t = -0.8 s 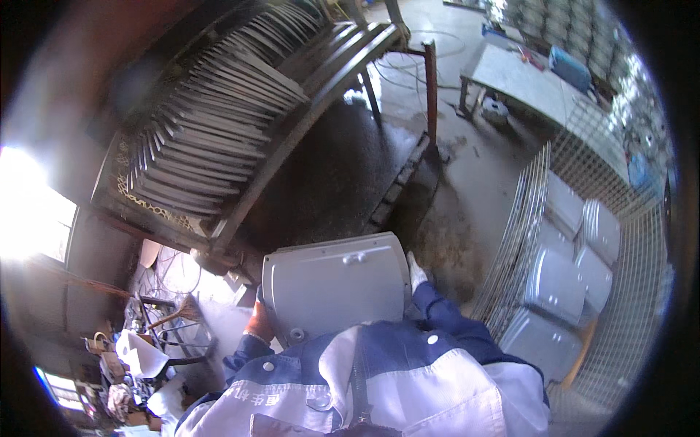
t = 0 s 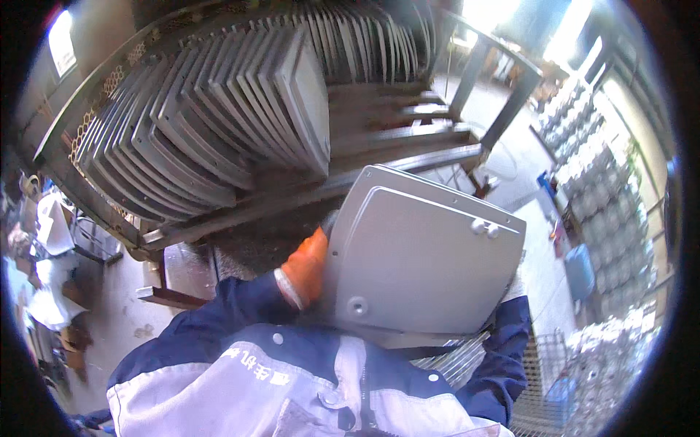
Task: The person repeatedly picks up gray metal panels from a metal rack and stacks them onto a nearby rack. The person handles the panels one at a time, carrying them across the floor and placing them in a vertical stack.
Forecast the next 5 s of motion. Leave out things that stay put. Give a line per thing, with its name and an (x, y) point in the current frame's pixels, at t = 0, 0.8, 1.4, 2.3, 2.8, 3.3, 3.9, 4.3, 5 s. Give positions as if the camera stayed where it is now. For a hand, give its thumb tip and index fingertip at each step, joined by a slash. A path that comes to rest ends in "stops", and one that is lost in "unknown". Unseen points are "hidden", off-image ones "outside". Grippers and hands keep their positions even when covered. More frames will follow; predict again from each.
stack of gray metal panels: (421, 255) (355, 104) (359, 100) hidden hidden hidden hidden hidden hidden
stack of gray metal panels: hidden outside outside outside outside outside outside outside (225, 426)
left hand: (345, 261)/(340, 224) (307, 171)/(289, 165) (376, 122)/(348, 130) (268, 326)/(264, 332) (260, 383)/(264, 386) (260, 408)/(262, 407) (261, 414)/(261, 418) (274, 417)/(268, 415) (271, 413)/(263, 414)
right hand: (519, 251)/(497, 244) (378, 60)/(367, 71) (373, 102)/(374, 100) (334, 96)/(329, 81) (182, 242)/(176, 249) (198, 398)/(203, 391) (205, 431)/(201, 427) outside (194, 433)/(200, 425)

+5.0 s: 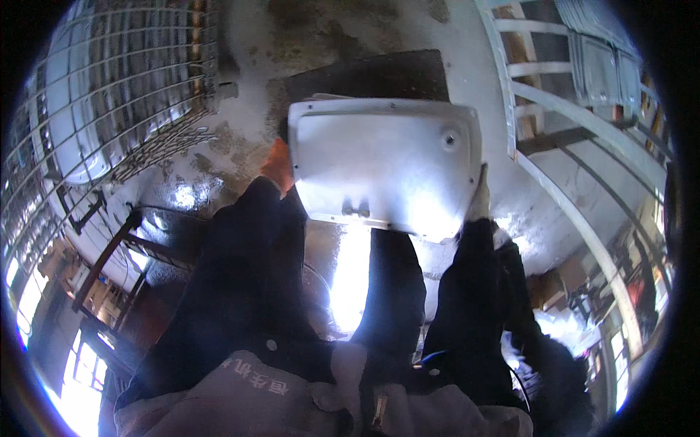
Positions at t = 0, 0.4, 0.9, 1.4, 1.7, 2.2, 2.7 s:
stack of gray metal panels: (383, 166) (362, 195) (277, 294) (163, 335) (114, 309) (86, 331) (106, 407)
left hand: (281, 135)/(304, 134) (264, 148)/(291, 147) (138, 255)/(173, 226) (120, 342)/(129, 318) (104, 330)/(107, 314) (101, 364)/(99, 350) (116, 418)/(129, 422)
right hand: (485, 164)/(462, 162) (465, 204)/(450, 200) (497, 286)/(472, 253) (210, 265)/(230, 231) (110, 252)/(129, 235) (59, 270)/(70, 260) (79, 377)/(84, 376)

